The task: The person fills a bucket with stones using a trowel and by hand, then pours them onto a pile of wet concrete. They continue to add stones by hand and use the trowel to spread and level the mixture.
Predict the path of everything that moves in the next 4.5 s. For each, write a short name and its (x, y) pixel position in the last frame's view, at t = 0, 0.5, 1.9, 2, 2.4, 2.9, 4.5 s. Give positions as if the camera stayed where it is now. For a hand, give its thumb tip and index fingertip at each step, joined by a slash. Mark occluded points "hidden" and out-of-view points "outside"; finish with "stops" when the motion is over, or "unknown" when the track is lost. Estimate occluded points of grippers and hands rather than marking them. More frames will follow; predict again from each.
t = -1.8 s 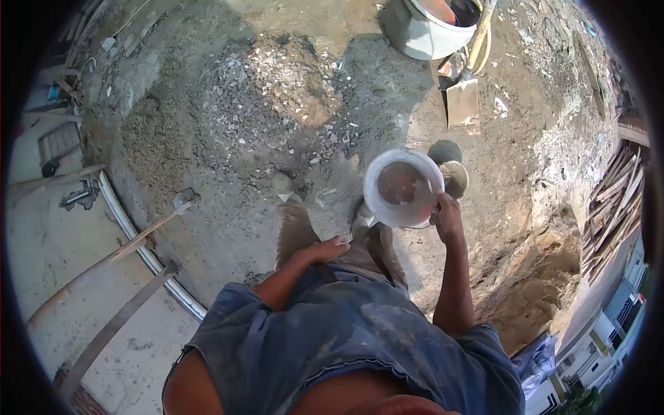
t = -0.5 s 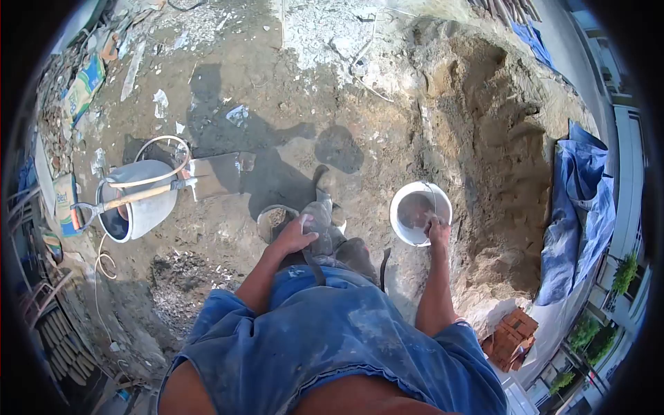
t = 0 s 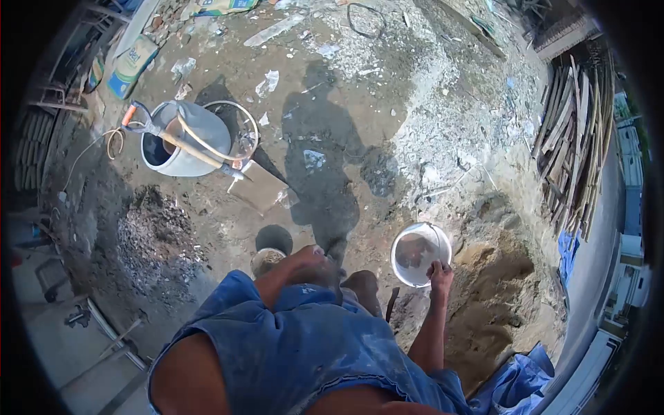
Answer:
white plastic bucket: (420, 254) (399, 148) (439, 156) (457, 170) (468, 172) (481, 83) (431, 82)
left hand: (324, 258)/(322, 253) (287, 247)/(289, 253) (319, 121)/(311, 124) (323, 124)/(315, 126) (351, 115)/(342, 121) (442, 96)/(439, 102) (424, 67)/(424, 73)
right hand: (435, 260)/(431, 265) (411, 148)/(409, 152) (448, 157)/(447, 161) (463, 160)/(459, 164) (484, 145)/(480, 154) (487, 82)/(486, 88) (514, 122)/(512, 122)

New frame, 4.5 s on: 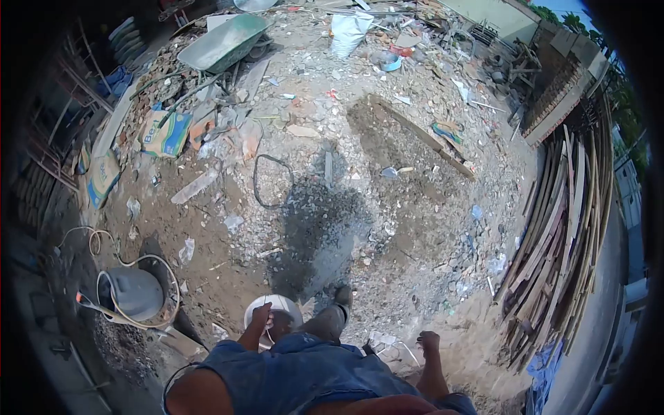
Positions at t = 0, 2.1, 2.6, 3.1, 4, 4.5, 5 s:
white plastic bucket: (273, 322) (340, 281) (357, 292) (398, 264) (411, 213) (440, 201) (449, 196)
left hand: (270, 302)/(270, 308) (325, 279)/(326, 283) (346, 299)/(352, 305) (391, 275)/(395, 279) (407, 215)/(401, 225) (432, 206)/(437, 210) (462, 195)/(461, 202)
right hand: (420, 332)/(418, 332) (393, 52)/(385, 31) (411, 6)/(402, 0) (435, 166)/(434, 168) (458, 154)/(457, 154) (467, 148)/(466, 148) (460, 161)/(460, 162)

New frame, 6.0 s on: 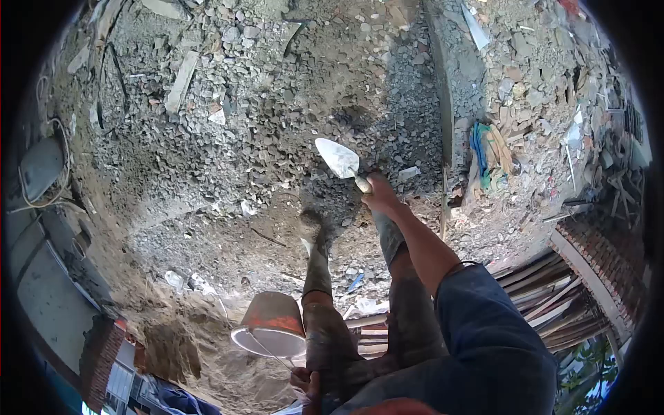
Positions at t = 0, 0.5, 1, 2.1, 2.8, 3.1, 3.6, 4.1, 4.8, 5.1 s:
white plastic bucket: (272, 326) (242, 347) (267, 350) (317, 363) (294, 353) (294, 350) (289, 348) (291, 352) stops
pointed trowel with wooden handle: (341, 161) (466, 221) hidden hidden (460, 189) (462, 151) (469, 157) stops
left hand: (315, 371)/(307, 372) (271, 350)/(270, 348) (283, 344)/(284, 340) (314, 350)/(312, 348) (307, 343)/(300, 338) (301, 338)/(293, 331) (298, 339)/(297, 334) (305, 338)/(291, 332) (314, 349)/(297, 342) (307, 343)/(292, 340)
right hand: (365, 194)/(366, 179) (439, 257)/(440, 245) (589, 37)/(573, 24) unknown

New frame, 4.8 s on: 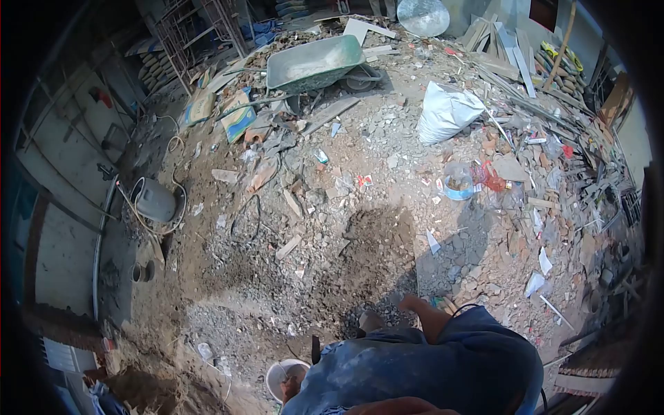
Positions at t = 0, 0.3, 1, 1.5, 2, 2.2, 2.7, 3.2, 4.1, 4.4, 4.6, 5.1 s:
white plastic bucket: (288, 380) (288, 380) (288, 380) (288, 379) (288, 380) (289, 380) (286, 383) (275, 390) (264, 396) (268, 392) (270, 387) (282, 357)
pointed trowel with wooden handle: (393, 300) (395, 299) (395, 301) (395, 301) (394, 302) (393, 302) (383, 300) (320, 252) (318, 309) (331, 318) (345, 321) (384, 295)
left hand: (304, 380)/(297, 373) (302, 376)/(296, 369) (300, 376)/(300, 374) (300, 375)/(297, 371) (298, 376)/(297, 372) (296, 374)/(296, 374) (292, 379)/(292, 378) (278, 390)/(279, 389) (265, 396)/(267, 397) (269, 395)/(271, 396) (270, 388)/(272, 388) (275, 362)/(275, 361)
right hand: (408, 312)/(405, 308) (405, 311)/(404, 308) (400, 310)/(401, 309) (397, 309)/(403, 307) (399, 309)/(403, 306) (399, 309)/(403, 306) (385, 307)/(387, 306) (324, 287)/(329, 286) (329, 331)/(336, 323) (339, 337)/(344, 331) (352, 338)/(358, 332) (386, 317)/(391, 311)

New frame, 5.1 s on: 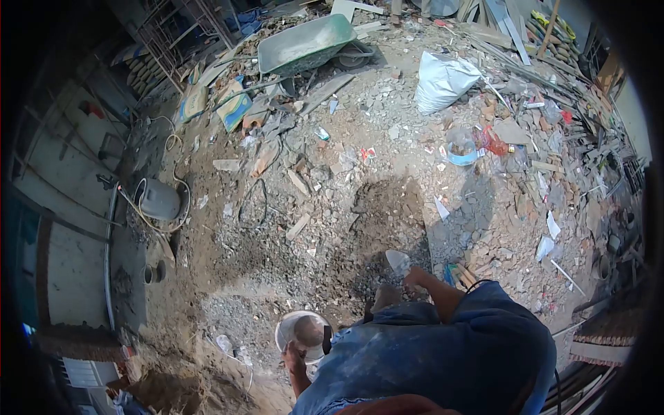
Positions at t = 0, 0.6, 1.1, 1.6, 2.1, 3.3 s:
white plastic bucket: (303, 336) (325, 312) (306, 335) (313, 341) (315, 341) (292, 362)
pointed trowel with wooden handle: (399, 264) (403, 261) (415, 264) (407, 232) (400, 14) (329, 186)
left hand: (296, 342)/(296, 341) (301, 319)/(305, 320) (292, 336)/(294, 343) (301, 346)/(303, 353) (302, 348)/(306, 355) (264, 364)/(269, 363)
right hand: (404, 285)/(407, 280) (405, 276)/(408, 272) (417, 285)/(419, 278) (404, 246)/(406, 247) (390, 35)/(391, 38) (345, 207)/(343, 200)

